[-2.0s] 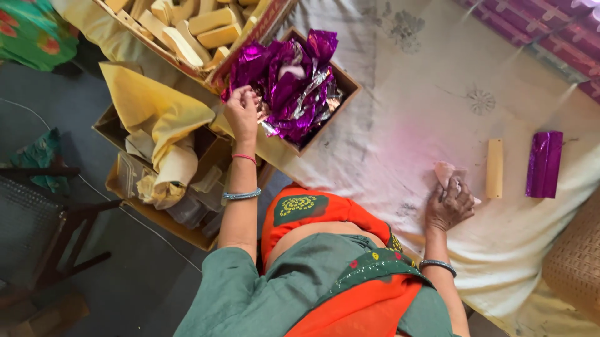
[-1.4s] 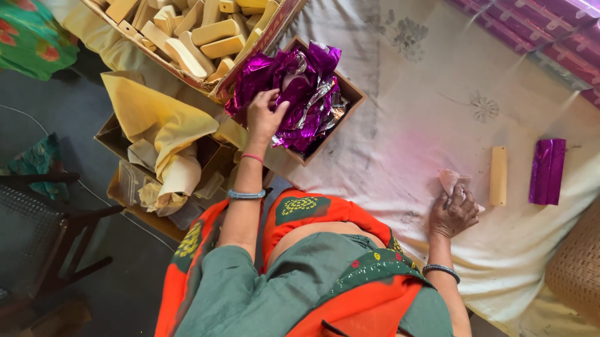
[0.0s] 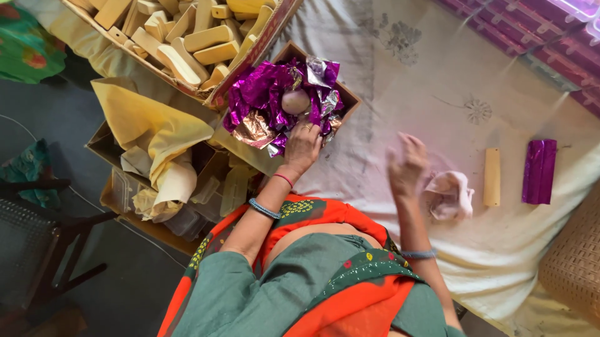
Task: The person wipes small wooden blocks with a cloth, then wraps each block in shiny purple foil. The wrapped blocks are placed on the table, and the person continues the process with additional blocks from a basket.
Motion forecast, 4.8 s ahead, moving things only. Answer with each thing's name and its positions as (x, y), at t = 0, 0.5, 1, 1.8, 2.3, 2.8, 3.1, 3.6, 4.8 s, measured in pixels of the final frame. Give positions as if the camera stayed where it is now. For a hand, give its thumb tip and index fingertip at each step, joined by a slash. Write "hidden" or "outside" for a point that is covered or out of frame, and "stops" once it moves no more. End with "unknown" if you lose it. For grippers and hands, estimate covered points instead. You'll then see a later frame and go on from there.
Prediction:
purple and silver foil sheet: hidden hidden hidden hidden hidden (258, 76) (195, 61) (270, 84) (437, 147)
heap of crumpled purple foil: (281, 103) (273, 110) (275, 110) (265, 107) (263, 106) (261, 108) (264, 121) (255, 128) (284, 105)
round pale pink stone: (295, 101) (295, 101) (277, 99) hidden hidden hidden hidden hidden (297, 86)
left hand: (321, 139)/(317, 133) (252, 105)/(234, 97) (254, 99)/(249, 96) (248, 85)/(245, 84) (259, 91)/(258, 88) (242, 93)/(240, 91) (168, 72)/(174, 74) (274, 113)/(278, 104) (238, 134)/(228, 121)
right hand: (391, 152)/(401, 135) (300, 131)/(297, 114) (294, 142)/(276, 107) (280, 124)/(270, 113) (281, 122)/(281, 113) (278, 114)/(267, 100) (288, 113)/(272, 101) (303, 113)/(300, 101) (448, 159)/(461, 152)

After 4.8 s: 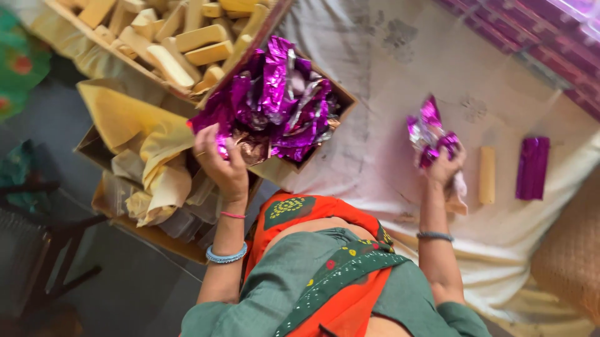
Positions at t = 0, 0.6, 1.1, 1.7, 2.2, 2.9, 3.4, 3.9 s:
purple and silver foil sheet: (431, 134) (404, 142) (359, 105) (351, 107) (348, 107) (368, 99) (363, 98) (336, 113)
heap of crumpled purple foil: (272, 105) (264, 119) (264, 115) (266, 118) (258, 119) stops
left hand: (226, 139)/(215, 126) (294, 127)/(281, 109) (292, 125)/(279, 110) (293, 127)/(279, 113) (287, 124)/(276, 106) (285, 122)/(263, 100) (284, 132)/(270, 110) (284, 131)/(270, 107)
right hand: (443, 146)/(456, 138) (427, 152)/(437, 146) (362, 123)/(365, 109) (346, 124)/(350, 108) (337, 101)/(339, 89) (291, 105)/(279, 80) (333, 106)/(343, 78) (340, 79)/(338, 75)

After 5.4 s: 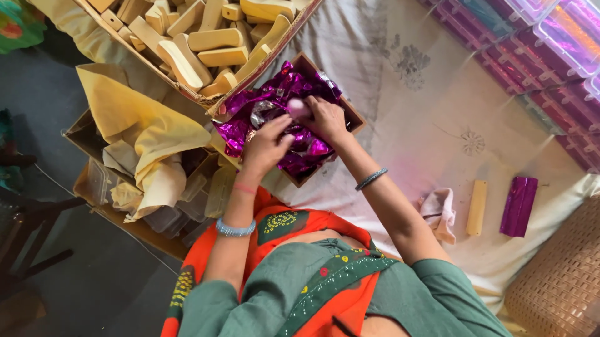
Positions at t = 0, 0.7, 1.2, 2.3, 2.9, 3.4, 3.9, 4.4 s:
pale pink cloth: (439, 213) (439, 213) (439, 213) (439, 213) (439, 213) (439, 213) (504, 274) (497, 277)
purple and silver foil sheet: hidden (386, 167) (408, 182) (435, 213) (439, 203) (435, 202) (431, 184) (429, 188)
heap of crumpled purple foil: (279, 122) (297, 115) (306, 125) stops
round pale pink stone: (298, 109) (309, 117) stops
left hand: (290, 140)/(285, 120) (342, 147)/(342, 135) (391, 170)/(391, 171) (423, 196)/(424, 199) (402, 167)/(406, 164) (417, 214)/(433, 201) (412, 226)/(426, 207) (411, 228)/(427, 210)
right hand: (296, 122)/(306, 105) (415, 139)/(410, 139) (441, 186)/(446, 180) (446, 227)/(466, 208) (438, 237)/(439, 235) (434, 222)/(433, 220) (491, 264)/(519, 260) (500, 282)/(509, 280)

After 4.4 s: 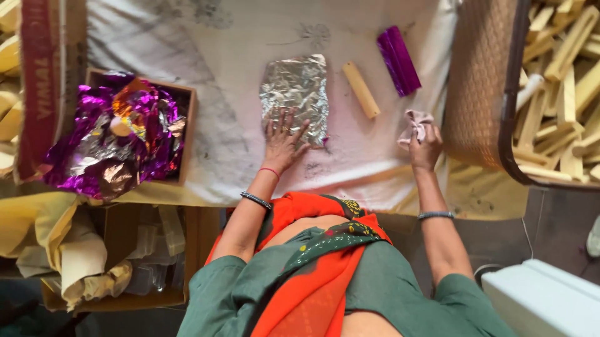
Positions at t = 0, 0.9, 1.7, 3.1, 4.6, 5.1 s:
pale pink cloth: (417, 127) (286, 104) (296, 58) (323, 117) (264, 69) (285, 108)
left hand: (309, 145)/(309, 120) (301, 152)/(289, 125) (300, 157)/(293, 123) (300, 136)/(291, 87) (306, 155)/(303, 145) (268, 95)/(267, 87)
right hand: (410, 132)/(415, 125) (284, 108)/(283, 94) (289, 75)/(276, 60) (318, 128)/(316, 111) (261, 79)/(254, 75) (277, 125)/(268, 107)

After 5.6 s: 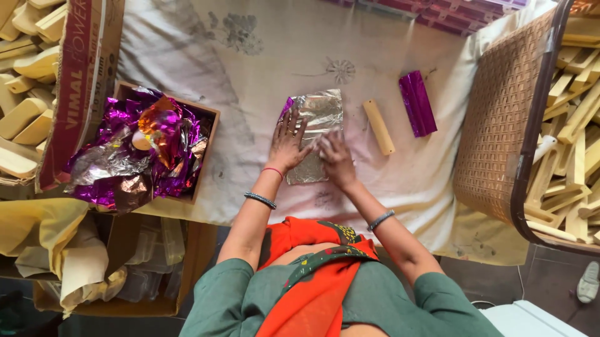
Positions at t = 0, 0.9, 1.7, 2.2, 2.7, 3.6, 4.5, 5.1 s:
pale pink cloth: (327, 145) (341, 181) (440, 180) stops
bare wooden block: (379, 127) (379, 127) (378, 115) (373, 118) (389, 117) (377, 116) (368, 127) (366, 128)
purple and silver foil sheet: (314, 134) (319, 131) (311, 120) stops
left hand: (312, 146)/(305, 115) (319, 157)/(313, 114) (313, 152)/(321, 131) (314, 155)/(320, 133) (312, 159)/(325, 140) (318, 159)/(325, 138) stops
right hand: (319, 154)/(315, 141) (340, 191)/(334, 178) (377, 115)/(385, 108) (367, 124)/(377, 114) (376, 123)/(390, 109) (364, 118)/(383, 107) (361, 138)/(378, 117) (362, 136)/(372, 129)

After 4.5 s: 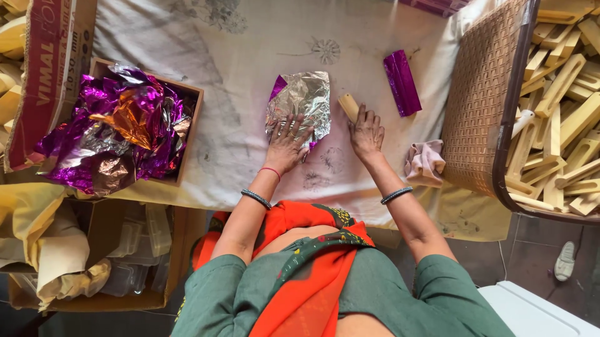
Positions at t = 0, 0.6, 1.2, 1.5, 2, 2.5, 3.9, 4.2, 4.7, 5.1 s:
bare wooden block: (354, 114) (353, 115) (301, 96) (296, 94) (297, 95) (298, 94) (301, 96) stops
left hand: (307, 148)/(313, 127) (306, 149)/(313, 127) (312, 157)/(314, 128) (312, 158)/(314, 129) (311, 158)/(313, 129) (286, 124)/(285, 117) (309, 134)/(310, 121) (306, 138)/(304, 131) (292, 98)/(298, 85) (297, 105)/(307, 89)
right hand: (349, 125)/(364, 103) (349, 123)/(358, 115) (304, 102)/(301, 93) (299, 98)/(294, 88) (301, 103)/(295, 90) (300, 102)/(295, 90) (326, 103)/(326, 89) stops

